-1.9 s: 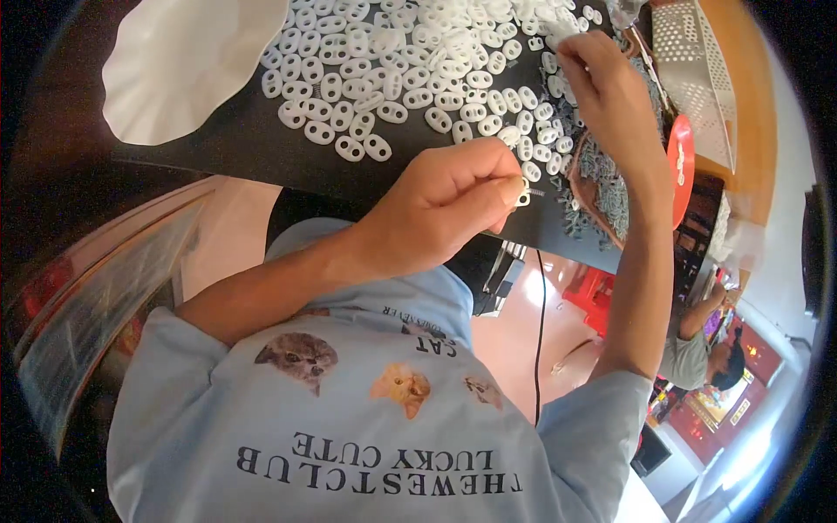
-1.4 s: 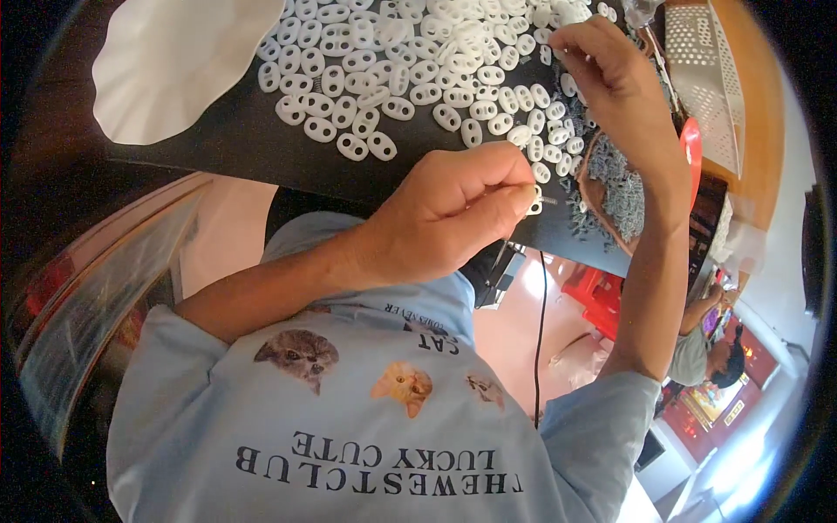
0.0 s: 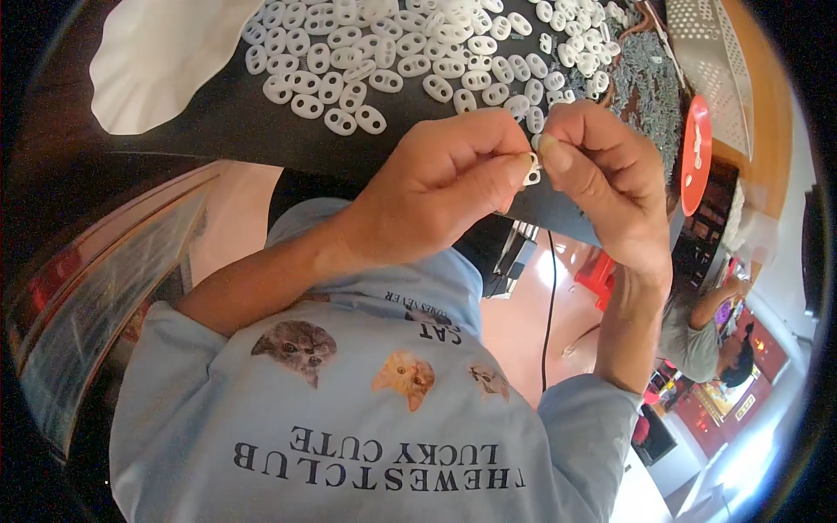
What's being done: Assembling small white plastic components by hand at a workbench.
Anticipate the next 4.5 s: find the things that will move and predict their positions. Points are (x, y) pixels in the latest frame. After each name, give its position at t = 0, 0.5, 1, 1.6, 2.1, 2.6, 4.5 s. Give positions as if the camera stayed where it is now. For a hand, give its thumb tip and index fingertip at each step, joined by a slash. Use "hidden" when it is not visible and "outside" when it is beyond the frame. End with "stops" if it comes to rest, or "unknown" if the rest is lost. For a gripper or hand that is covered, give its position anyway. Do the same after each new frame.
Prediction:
right hand: (551, 148)/(552, 155) (540, 144)/(541, 163) (546, 153)/(543, 164) (540, 154)/(541, 166) (545, 152)/(531, 147) (586, 54)/(580, 43) (565, 27)/(559, 16)

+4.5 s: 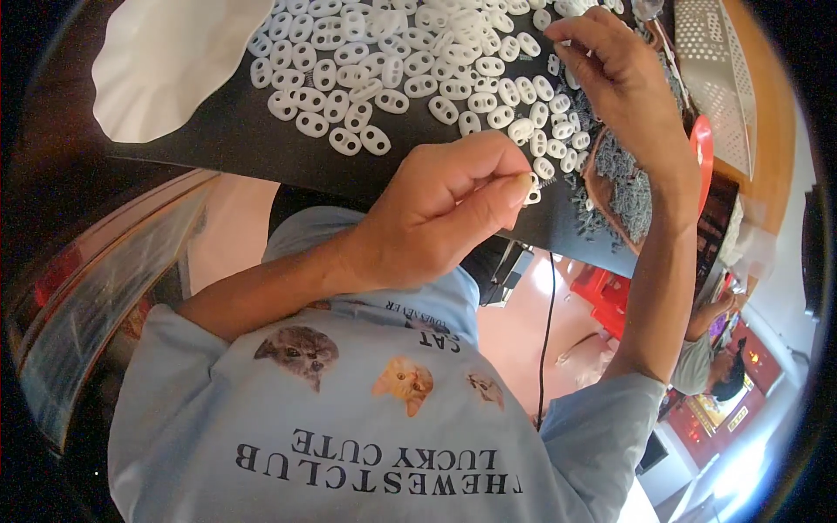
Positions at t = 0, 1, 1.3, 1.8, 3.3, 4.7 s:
white plastic cord-lock plunger: (532, 191) (529, 188) (531, 190) hidden (520, 172) (524, 207)
small gray metal spring: (544, 184) hidden hidden hidden hidden (532, 203)
white oval two-hole cord-lock shell: (541, 20) (539, 32) (543, 33) (541, 27) (533, 168) (546, 202)
right hand: (574, 51)/(569, 39) (573, 43)/(572, 31) (564, 44)/(559, 25) (562, 40)/(569, 36) (536, 188)/(526, 157) (552, 186)/(552, 195)

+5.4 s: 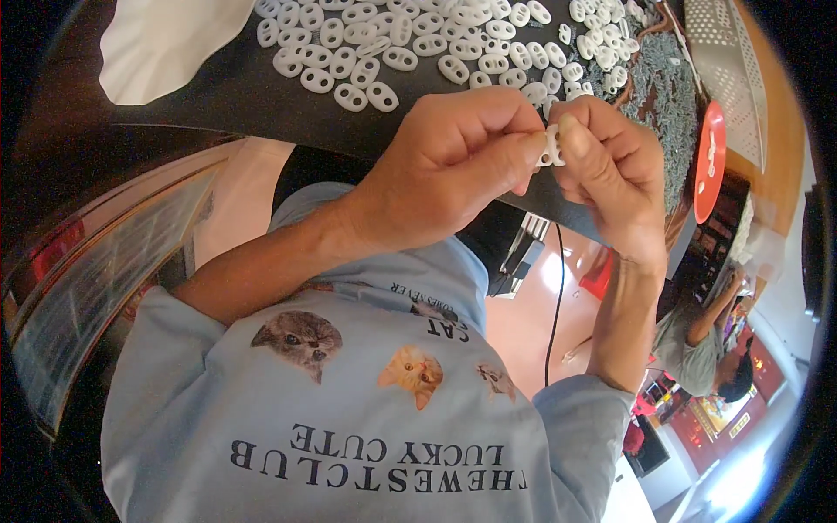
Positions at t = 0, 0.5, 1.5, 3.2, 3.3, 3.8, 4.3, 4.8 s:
white plastic cord-lock plunger: (544, 152) (550, 153) (556, 171) (560, 177) (560, 177) (553, 194) (546, 197) hidden
white oval two-hole cord-lock shell: (556, 145) (565, 152) (564, 173) (549, 192) (549, 193) (550, 203) (543, 203) hidden
left hand: (536, 146)/(536, 165) (538, 141)/(542, 169) (558, 160)/(543, 181) (553, 167)/(542, 186) (553, 167)/(543, 186) (547, 184)/(518, 204) (537, 185)/(513, 200) (536, 185)/(517, 206)
right hand: (565, 130)/(551, 152) (531, 178)/(563, 139) (544, 192)/(569, 152) (547, 212)/(560, 183) (545, 215)/(568, 181) (513, 219)/(553, 182) (512, 210)/(540, 171) (517, 195)/(532, 167)

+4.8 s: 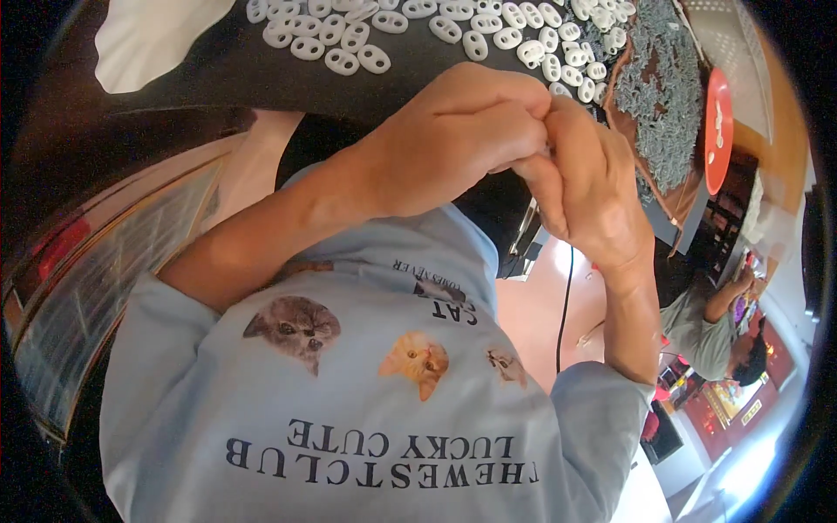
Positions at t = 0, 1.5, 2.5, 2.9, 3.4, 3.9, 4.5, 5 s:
white plastic cord-lock plunger: hidden hidden hidden outside (566, 96) (551, 132) (565, 143) (549, 139)
left hand: (540, 135)/(523, 160) (552, 150)/(528, 155) (549, 159)/(533, 156) (554, 156)/(536, 152) (543, 86)/(549, 117) (546, 112)/(531, 151) (556, 133)/(545, 150) (541, 131)/(534, 150)
right hand: (523, 154)/(535, 124) (663, 38)/(663, 40) outside outside (581, 119)/(582, 106) (551, 161)/(571, 138) (573, 160)/(570, 168) (675, 89)/(672, 74)

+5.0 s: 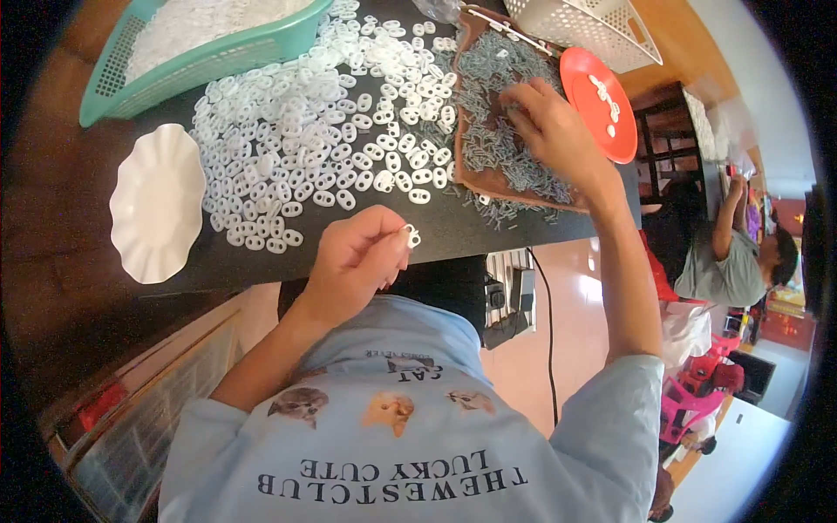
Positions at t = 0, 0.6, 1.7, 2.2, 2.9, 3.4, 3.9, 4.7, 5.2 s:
white plastic cord-lock plunger: (411, 237) (411, 237) (404, 222) (401, 226) (392, 222) (400, 231) (401, 227) (405, 223) (382, 212)
small gray metal spring: hidden hidden hidden (399, 202) (391, 203) (409, 226) (410, 221) (414, 217) (390, 206)
white oval two-hole cord-lock shell: hidden hidden hidden hidden hidden hidden hidden (365, 78) (383, 186)
left hand: (400, 236)/(406, 249) (400, 238)/(406, 250) (389, 220)/(401, 233) (389, 226)/(402, 234) (378, 217)/(391, 236) (388, 230)/(397, 245) (392, 227)/(398, 241) (394, 229)/(401, 238) (366, 217)/(389, 213)
right hand: (520, 113)/(512, 101) (508, 103)/(512, 97) (427, 206)/(402, 185) (413, 212)/(390, 193) (404, 209)/(394, 193) (429, 201)/(427, 200) (391, 97)/(385, 93) (374, 99)/(375, 90) (393, 187)/(391, 191)

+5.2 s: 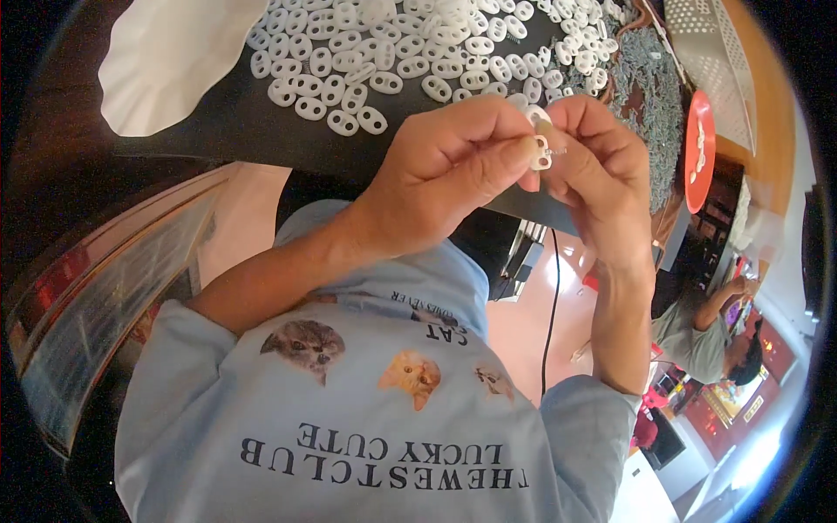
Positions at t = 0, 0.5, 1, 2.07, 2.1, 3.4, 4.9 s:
white plastic cord-lock plunger: (541, 153) (536, 158) (539, 157) (538, 157) (540, 159) (545, 170) hidden
white oval two-hole cord-lock shell: (538, 118) (566, 142) (567, 148) (551, 155) (552, 157) (549, 181) (539, 194)
left hand: (524, 148)/(542, 156) (525, 158)/(527, 176) (527, 152)/(530, 170) (524, 154)/(526, 178) (524, 154)/(529, 177) (544, 162)/(531, 183) (534, 176)/(520, 199)
right hand: (554, 127)/(543, 128) (581, 145)/(567, 152) (577, 155)/(571, 164) (530, 177)/(554, 149) (528, 180)/(553, 150) (533, 203)/(558, 160) (556, 196)/(554, 195)

